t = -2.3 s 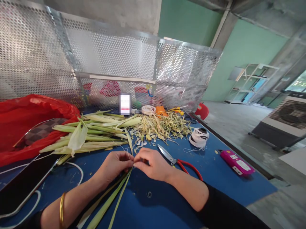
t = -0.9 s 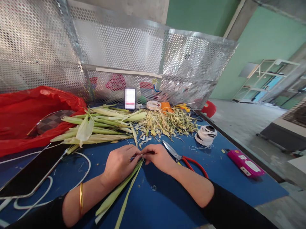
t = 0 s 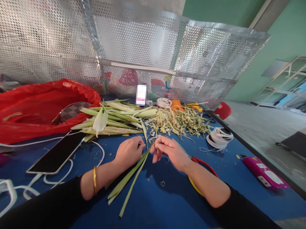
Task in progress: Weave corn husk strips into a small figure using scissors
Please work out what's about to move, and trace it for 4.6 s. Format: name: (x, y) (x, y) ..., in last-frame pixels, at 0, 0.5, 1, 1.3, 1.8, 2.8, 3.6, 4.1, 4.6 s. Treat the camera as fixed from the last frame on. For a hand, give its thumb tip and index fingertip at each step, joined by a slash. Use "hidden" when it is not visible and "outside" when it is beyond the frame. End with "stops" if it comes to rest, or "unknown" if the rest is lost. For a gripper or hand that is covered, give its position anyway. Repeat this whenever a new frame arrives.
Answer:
bunch of corn husk strips: (134, 170) (144, 169) (145, 170) (143, 171) (145, 168) (136, 140) (135, 128) (136, 131) hidden
scissors with red and yellow handles: (189, 159) (189, 159) (189, 159) (189, 159) (189, 159) (189, 159) (191, 162) (187, 173) (171, 179)
left hand: (143, 145)/(142, 149) (152, 143)/(147, 151) (151, 143)/(147, 148) (152, 143)/(148, 147) (159, 151)/(156, 148) (152, 140)/(146, 144) (148, 128)/(141, 135) (146, 130)/(143, 134) unknown
right hand: (157, 144)/(157, 149) (152, 148)/(155, 153) (151, 150)/(152, 151) (150, 150)/(151, 150) (155, 145)/(154, 149) (154, 164)/(147, 161) (198, 173)/(193, 154) (190, 181)/(177, 165) (185, 167)/(156, 169)

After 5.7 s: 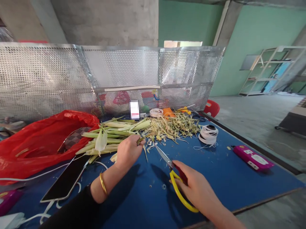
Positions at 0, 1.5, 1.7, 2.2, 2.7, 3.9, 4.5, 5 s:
bunch of corn husk strips: (138, 142) (145, 138) (148, 134) (148, 142) (142, 143) (146, 143) (136, 139) (135, 140)
left hand: (143, 140)/(141, 144) (150, 143)/(157, 136) (149, 140)/(148, 134) (155, 147)/(156, 150) (149, 142)/(148, 147) (154, 151)/(152, 151) (148, 144)/(147, 145) (147, 143)/(146, 144)
right hand: (174, 178)/(170, 165) (154, 151)/(156, 156) (156, 147)/(156, 152) (155, 150)/(155, 155) (157, 154)/(156, 154) (157, 155)/(159, 160) (152, 158)/(155, 162) (157, 158)/(158, 164)

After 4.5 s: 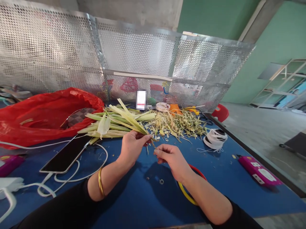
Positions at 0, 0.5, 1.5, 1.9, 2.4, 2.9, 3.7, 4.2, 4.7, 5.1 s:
bunch of corn husk strips: (141, 129) (139, 130) (150, 133) (159, 141) (166, 141) (159, 144) (151, 144) (160, 146) (159, 147) (160, 150)
left hand: (152, 136)/(150, 137) (151, 135)/(149, 136) (158, 142)/(154, 146) (164, 154)/(160, 159) (160, 149)/(163, 149) (169, 154)/(170, 158) (154, 139)/(158, 142) (164, 145)/(169, 154) (159, 144)/(166, 151) (162, 150)/(168, 156)
right hand: (154, 151)/(157, 155) (159, 152)/(159, 158) (160, 147)/(159, 152) (161, 145)/(163, 150) (167, 140)/(169, 147) (162, 145)/(163, 149) (163, 151)/(157, 150) (165, 141)/(168, 147) (168, 142)/(167, 143) (169, 139)/(167, 137)

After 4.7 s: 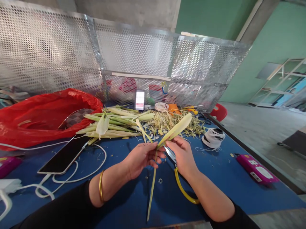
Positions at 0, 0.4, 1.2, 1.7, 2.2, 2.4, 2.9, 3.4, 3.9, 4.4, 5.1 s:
bunch of corn husk strips: (157, 146) (158, 150) (150, 152) (149, 143) (152, 143) (151, 145) (150, 145) (155, 157) (157, 155) (152, 146) (152, 147)
left hand: (157, 144)/(164, 151) (161, 149)/(166, 155) (156, 144)/(160, 146) (154, 138)/(156, 141) (156, 142)/(158, 146) (156, 145)/(158, 147) (156, 145)/(157, 149) (160, 161)/(163, 163) (160, 161)/(163, 162) (151, 145)/(156, 147) (154, 150)/(161, 146)
right hand: (166, 141)/(165, 143) (167, 138)/(165, 137) (148, 170)/(142, 168) (157, 154)/(160, 161) (165, 151)/(166, 158) (166, 152)/(167, 159) (162, 156)/(163, 162) (154, 141)/(156, 146) (159, 142)/(157, 145) (155, 161)/(153, 162) (157, 159)/(150, 153)

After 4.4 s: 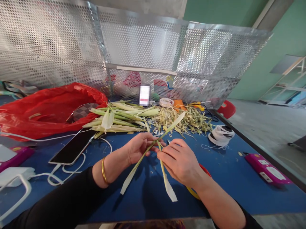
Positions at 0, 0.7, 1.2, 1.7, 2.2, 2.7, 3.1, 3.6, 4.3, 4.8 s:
bunch of corn husk strips: (157, 141) (157, 142) (157, 141) (153, 138) (158, 142) (163, 141) (160, 139) (162, 144) (157, 140) (161, 144)
left hand: (156, 140)/(162, 142) (159, 145)/(167, 142) (163, 138)/(166, 144) (157, 136)/(160, 137) (162, 139)/(165, 143) (166, 146)/(169, 143) (165, 141)/(166, 141) (168, 148)/(168, 149) (161, 140)/(159, 144) (167, 147)/(166, 151)
right hand: (161, 156)/(158, 157) (163, 154)/(156, 148) (162, 159)/(156, 153) (156, 160)/(150, 155) (170, 142)/(168, 144) (169, 138)/(170, 145) (168, 138)/(169, 146) (168, 139)/(169, 141) (166, 149)/(160, 149) (168, 142)/(170, 149)

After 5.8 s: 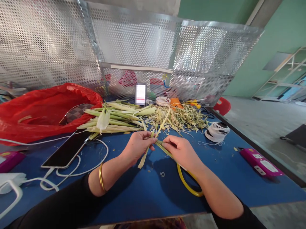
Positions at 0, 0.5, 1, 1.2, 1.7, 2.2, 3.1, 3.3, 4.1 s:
left hand: (160, 139)/(159, 138) (160, 138)/(156, 142) (160, 140)/(157, 143) (160, 139)/(156, 141) (162, 141)/(161, 140) (164, 143)/(164, 144) (166, 141)/(164, 142) (164, 141)/(165, 141) (164, 140)/(163, 143)
right hand: (163, 144)/(163, 148) (171, 141)/(168, 137) (178, 135)/(176, 132) (178, 135)/(175, 133) (173, 135)/(173, 139) (168, 139)/(169, 147) stops

